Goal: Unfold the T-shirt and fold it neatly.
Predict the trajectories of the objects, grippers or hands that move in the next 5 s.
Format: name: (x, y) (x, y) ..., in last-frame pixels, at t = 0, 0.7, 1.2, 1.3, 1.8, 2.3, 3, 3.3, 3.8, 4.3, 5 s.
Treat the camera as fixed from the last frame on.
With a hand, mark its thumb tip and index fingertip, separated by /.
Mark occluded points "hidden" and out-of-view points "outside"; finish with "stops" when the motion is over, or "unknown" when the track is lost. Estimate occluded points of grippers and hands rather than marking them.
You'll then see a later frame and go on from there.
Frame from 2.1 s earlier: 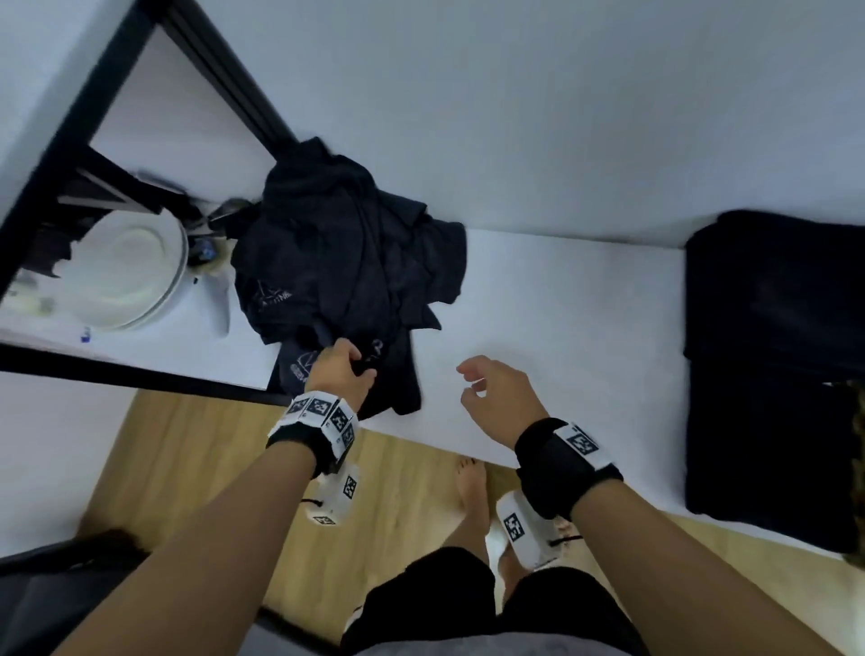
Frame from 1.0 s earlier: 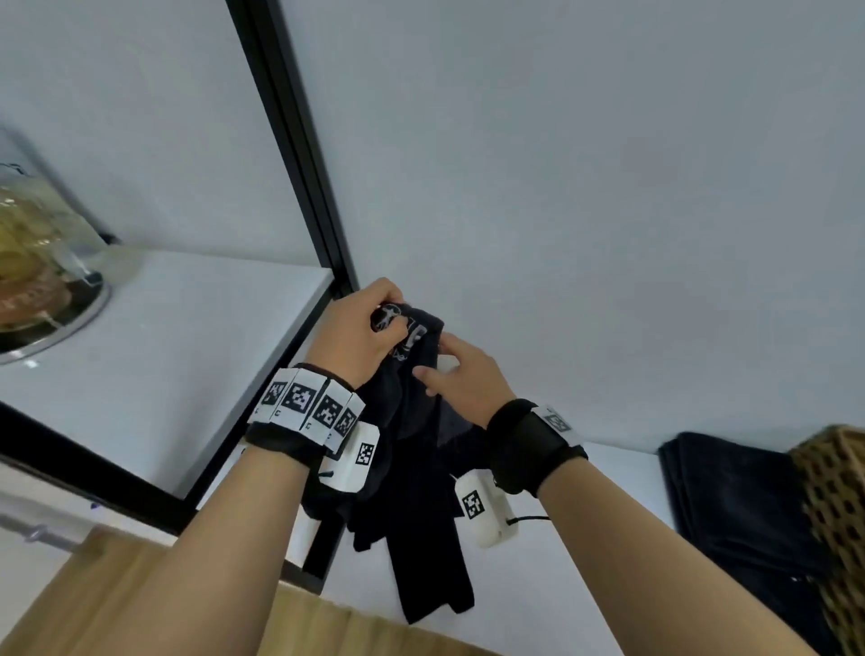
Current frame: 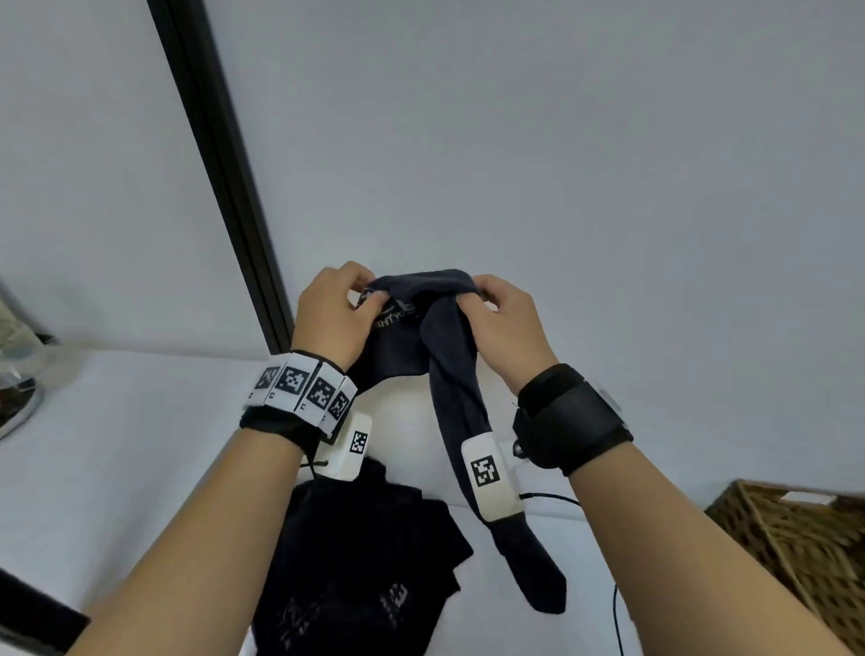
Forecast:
dark navy T-shirt with white logo: (435, 338) (569, 545) outside outside outside outside (556, 643) (524, 626) (531, 638) (534, 626) (538, 615)
left hand: (383, 291)/(377, 288) (546, 495)/(552, 517) (621, 645)/(627, 611) outside/(653, 639) outside (501, 638)/(515, 611) (464, 549)/(476, 528) (442, 638)/(445, 645) (457, 629)/(451, 629) (474, 567)/(466, 564) (471, 552)/(477, 547)
right hand: (463, 293)/(448, 295) (592, 460)/(582, 466) (677, 620)/(611, 622) outside outside outside (617, 607)/(620, 587) outside outside (589, 595)/(588, 591) (602, 581)/(598, 549)

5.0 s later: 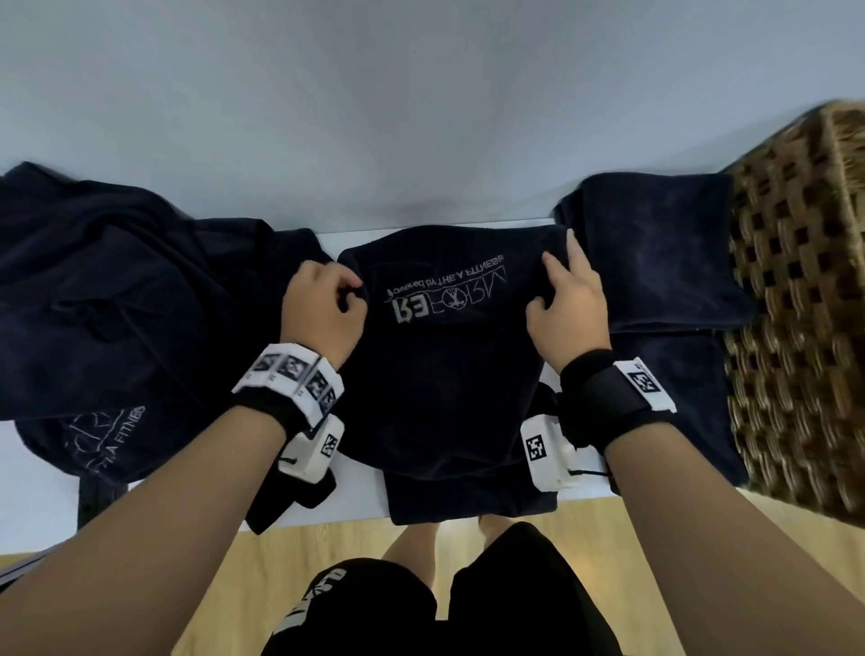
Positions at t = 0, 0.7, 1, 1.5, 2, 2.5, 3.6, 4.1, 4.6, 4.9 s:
dark navy T-shirt with white logo: (449, 368) (457, 373) (456, 374) (462, 380) (454, 379) (449, 381) (444, 383) (437, 377) stops
left hand: (351, 297)/(360, 289) (430, 417)/(436, 360) (424, 409)/(439, 344) (401, 395)/(394, 366) (368, 426)/(368, 422) (363, 458)/(354, 445) (406, 368)/(396, 288) (408, 366)/(397, 287) (406, 367)/(397, 287) (395, 328)/(385, 268)
right hand: (544, 300)/(544, 256) (552, 488)/(580, 436) (521, 528)/(533, 523) (503, 477)/(504, 426) (526, 451)/(515, 420) (529, 465)/(515, 420) (513, 289)/(549, 279) (515, 272)/(518, 252) (519, 315)/(526, 261) (486, 450)/(495, 376)

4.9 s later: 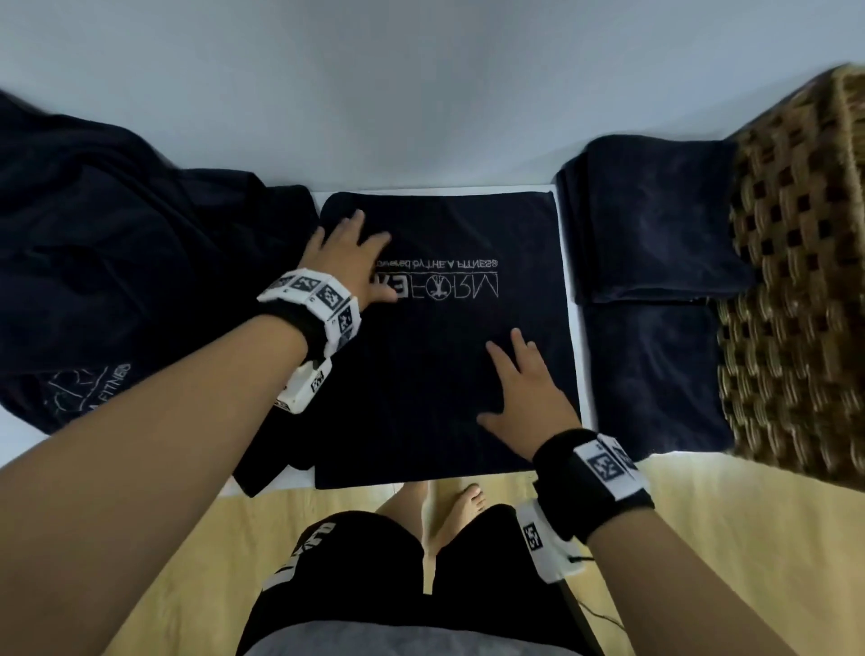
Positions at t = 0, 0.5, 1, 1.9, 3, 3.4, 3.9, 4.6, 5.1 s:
dark navy T-shirt with white logo: (439, 338) (443, 335) (443, 335) (452, 371) (444, 384) (432, 340) (424, 346) (439, 305) (432, 292)
left hand: (392, 292)/(382, 230) (408, 456)/(399, 368) (394, 421)/(394, 325) (373, 463)/(374, 445) (287, 372)/(268, 339) (302, 351)/(283, 325) (306, 451)/(277, 450) (289, 251)/(282, 244) (315, 213)/(313, 209)
right hand: (483, 415)/(492, 343) (483, 418)/(494, 338) (492, 385)/(493, 316) (530, 480)/(531, 485) (580, 346)/(572, 329) (543, 348)/(553, 317) (519, 452)/(521, 457) (581, 229)/(574, 216) (529, 198)/(532, 190)

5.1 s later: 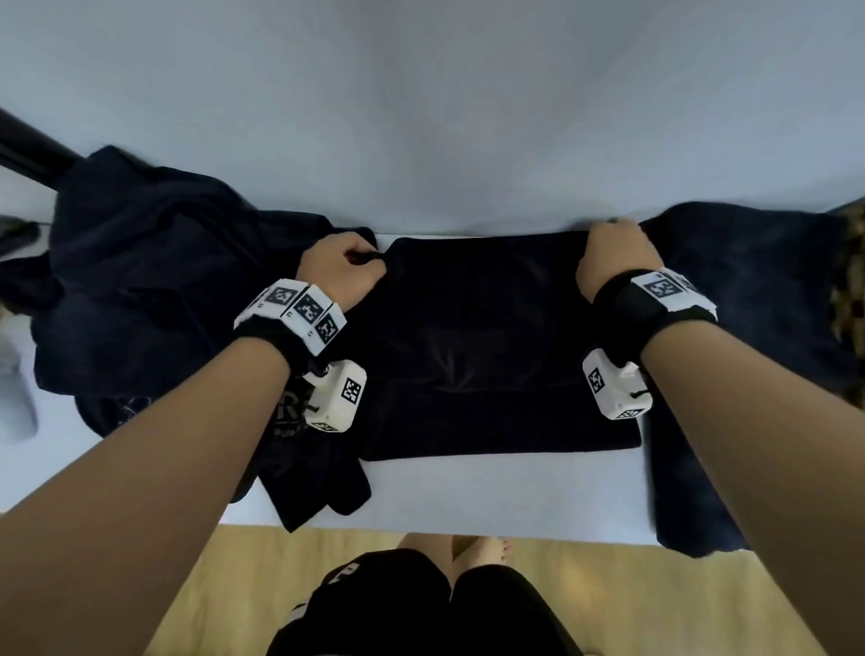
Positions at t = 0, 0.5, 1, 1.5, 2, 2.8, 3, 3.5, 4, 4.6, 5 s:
dark navy T-shirt with white logo: (487, 345) (494, 347) (477, 359) (511, 404) (556, 446) hidden hidden (592, 571) (551, 442) (484, 427) (483, 398)
left hand: (379, 260)/(378, 256) (396, 289)/(403, 230) (372, 291)/(348, 289) (347, 317)/(362, 301) (335, 334)/(303, 343) unknown
right hand: (599, 257)/(602, 246) (585, 271)/(595, 255) (583, 308)/(603, 309) (679, 386)/(707, 400) outside/(855, 406) unknown

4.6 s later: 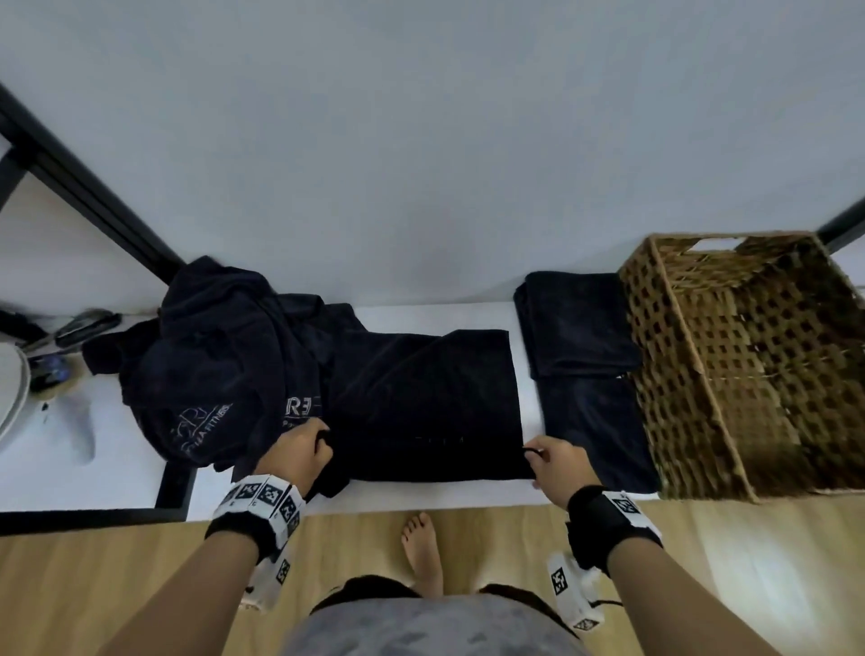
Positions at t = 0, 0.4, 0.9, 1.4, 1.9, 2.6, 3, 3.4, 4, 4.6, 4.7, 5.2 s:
dark navy T-shirt with white logo: (422, 406) (423, 396) (419, 400) (422, 395) (427, 390) (430, 273) (421, 329) (424, 330) (429, 326) (425, 413) (428, 411) (429, 384)
left hand: (322, 441)/(327, 435) (337, 383)/(333, 383) (340, 335)/(332, 334) (354, 340)/(350, 336) (334, 334)/(334, 327) (201, 197)/(222, 204) (187, 227)/(196, 216) (234, 247)/(227, 251) (283, 344)/(305, 330) (314, 483)/(329, 493) (316, 473)/(333, 480) (330, 356)/(324, 356)
right hand: (530, 454)/(523, 455) (514, 406)/(508, 399) (509, 367)/(517, 362) (497, 341)/(495, 325) (532, 348)/(529, 340) (658, 202)/(639, 189) (661, 227)/(629, 213) (603, 241)/(589, 231) (572, 301)/(574, 332) (541, 467)/(547, 479) (541, 463)/(541, 471) (530, 367)/(525, 367)

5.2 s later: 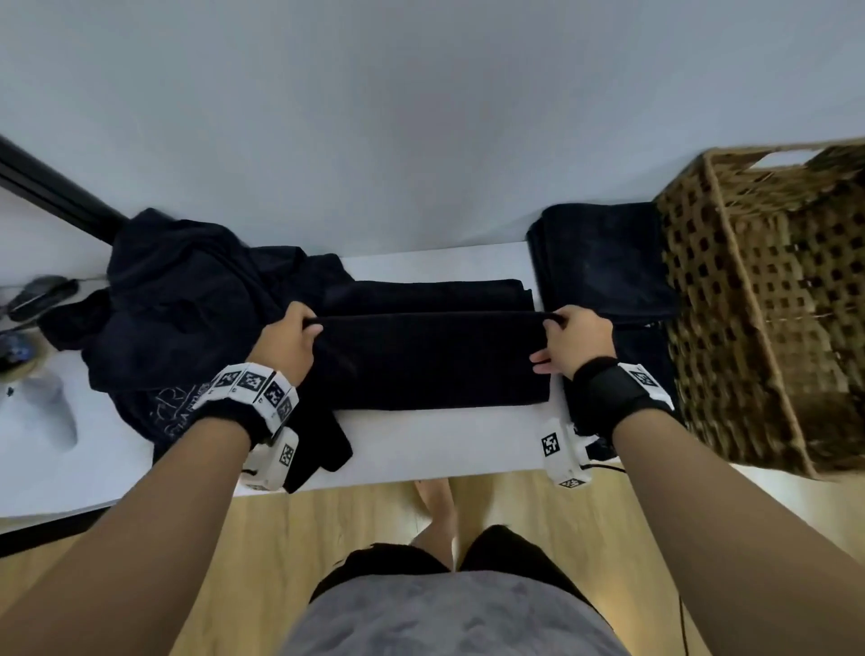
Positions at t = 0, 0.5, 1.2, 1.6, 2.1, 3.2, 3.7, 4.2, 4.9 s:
dark navy T-shirt with white logo: (432, 349) (419, 325) (434, 362) (411, 382) (418, 389) (541, 395) (642, 389) (638, 391) (636, 397)
left hand: (316, 323)/(310, 323) (313, 294)/(314, 293) (359, 364)/(347, 363) (400, 380)/(393, 360) (399, 389)/(399, 396) (511, 404)/(491, 379) (611, 383)/(579, 371) (600, 379)/(587, 335) (248, 381)/(257, 384)
right hand: (549, 324)/(542, 323) (519, 311)/(529, 285) (497, 406)/(503, 369) (427, 385)/(427, 390) (441, 396)/(438, 390) (567, 387)/(584, 381) (670, 390)/(689, 352) (652, 414)/(663, 365) (402, 363)/(391, 353)

